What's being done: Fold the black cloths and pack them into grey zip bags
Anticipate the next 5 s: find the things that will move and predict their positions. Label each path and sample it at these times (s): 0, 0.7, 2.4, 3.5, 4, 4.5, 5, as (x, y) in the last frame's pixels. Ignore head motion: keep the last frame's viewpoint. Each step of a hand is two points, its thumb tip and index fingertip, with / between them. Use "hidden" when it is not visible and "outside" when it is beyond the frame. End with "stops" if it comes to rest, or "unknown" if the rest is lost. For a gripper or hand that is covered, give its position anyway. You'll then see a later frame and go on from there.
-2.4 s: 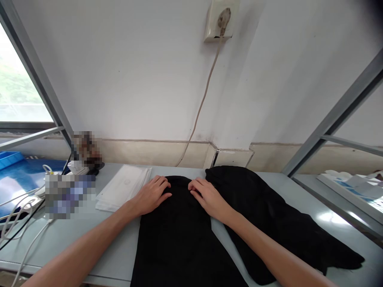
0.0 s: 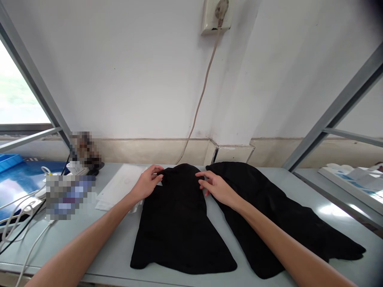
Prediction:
black cloth: (178, 222) (172, 222) (168, 214) (259, 214) (245, 203) (256, 200) (256, 200)
stack of translucent zip bags: (121, 187) (121, 187) (121, 187) (121, 187) (121, 187) (124, 192) (131, 193)
left hand: (164, 174)/(163, 171) (168, 189)/(168, 180) (156, 173)/(156, 167) (159, 182)/(160, 174) (157, 178)/(160, 174) (134, 169)/(132, 166) (141, 172)/(137, 169)
right hand: (199, 179)/(196, 177) (193, 191)/(202, 197) (192, 206)/(188, 175) (289, 196)/(280, 181) (257, 180)/(254, 169) (222, 183)/(218, 174) (189, 192)/(184, 191)

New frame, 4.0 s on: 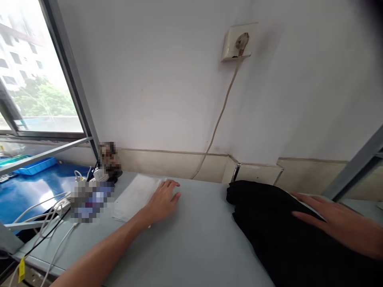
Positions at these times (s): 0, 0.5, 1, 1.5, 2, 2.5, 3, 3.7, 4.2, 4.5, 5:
black cloth: (287, 233) (302, 232) stops
stack of translucent zip bags: (135, 197) (142, 201) (150, 203) (174, 211) (196, 217) (199, 200) (201, 197) (198, 188) (199, 188) (199, 194) (199, 199)
left hand: (177, 191)/(180, 187) (154, 179)/(151, 176) (160, 183)/(156, 180) (173, 189)/(166, 183) (190, 196)/(185, 191) (186, 198)/(183, 192) (188, 198)/(185, 192) (186, 199)/(188, 188) (184, 200)/(190, 191) (184, 195)/(181, 183) (187, 189)/(185, 193)
right hand: (293, 207)/(287, 193) (247, 205)/(241, 194) (211, 210)/(205, 208) (200, 210)/(195, 217) (206, 203)/(202, 190) (215, 200)/(213, 191) (210, 203)/(209, 193) (211, 199)/(208, 201) (210, 199)/(206, 200) (212, 200)/(203, 199) (213, 197)/(206, 199)

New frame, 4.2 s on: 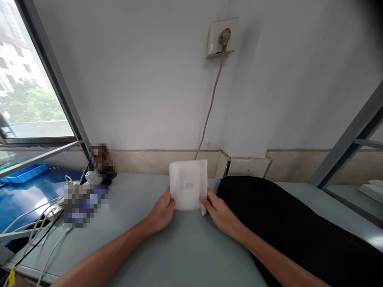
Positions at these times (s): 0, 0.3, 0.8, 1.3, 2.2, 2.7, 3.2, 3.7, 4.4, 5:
stack of translucent zip bags: (189, 186) (189, 192) (189, 197) (188, 186) (188, 194) (184, 198) (175, 196) (139, 193) (135, 194) (128, 192)
left hand: (174, 198)/(181, 189) (174, 193)/(172, 182) (176, 187)/(176, 191) (175, 193)/(175, 188) (173, 186)/(172, 195) (176, 190)/(179, 190) (169, 183)/(169, 183) (130, 187)/(129, 186) (132, 174)/(132, 169) (172, 200)/(172, 188)
right hand: (199, 196)/(196, 196) (202, 196)/(194, 195) (202, 193)/(196, 196) (199, 195)/(194, 188) (200, 192)/(193, 192) (197, 198)/(194, 204) (195, 197)/(192, 203) (194, 200)/(191, 203) (194, 202)/(191, 197) (194, 202)/(192, 194)

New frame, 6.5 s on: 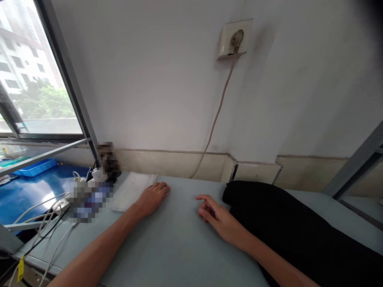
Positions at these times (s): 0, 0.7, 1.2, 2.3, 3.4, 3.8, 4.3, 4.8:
left hand: (167, 192)/(170, 191) (159, 195)/(172, 190) stops
right hand: (200, 208)/(195, 202) (200, 207)/(195, 203) (200, 208)/(195, 202) (200, 207)/(195, 202) (200, 208)/(195, 203) (200, 208)/(195, 203) (210, 195)/(203, 189) (268, 185)/(275, 189)

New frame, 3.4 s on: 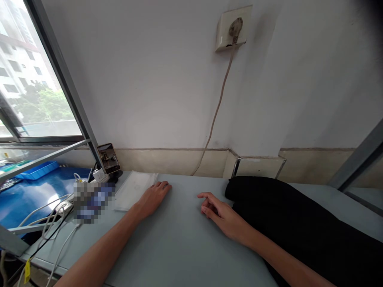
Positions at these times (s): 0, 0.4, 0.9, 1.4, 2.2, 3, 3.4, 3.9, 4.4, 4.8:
black cloth: (292, 223) (292, 223) (292, 223) (288, 222) (287, 223) (285, 222) (285, 221) stops
right hand: (202, 205)/(197, 200) (202, 205)/(197, 200) (212, 193)/(204, 187) (271, 180)/(278, 184) (275, 183)/(281, 186) (271, 176)/(273, 176) (270, 177)/(276, 176) (268, 175)/(273, 180) (270, 179)/(265, 174) (264, 178)/(266, 178)

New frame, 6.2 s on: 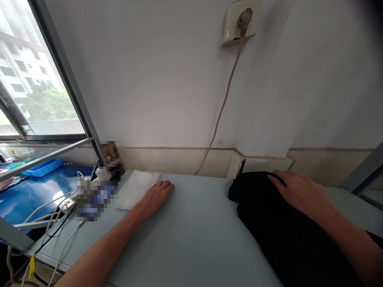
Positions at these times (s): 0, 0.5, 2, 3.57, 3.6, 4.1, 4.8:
black cloth: (292, 224) (292, 225) (292, 225) (293, 226) (293, 226) (288, 224) (259, 222)
left hand: (163, 192)/(175, 188) (163, 193)/(175, 188) (162, 193)/(175, 188) (162, 192)/(175, 188) (162, 192)/(175, 188) (165, 192)/(176, 187) (202, 196)/(204, 196)

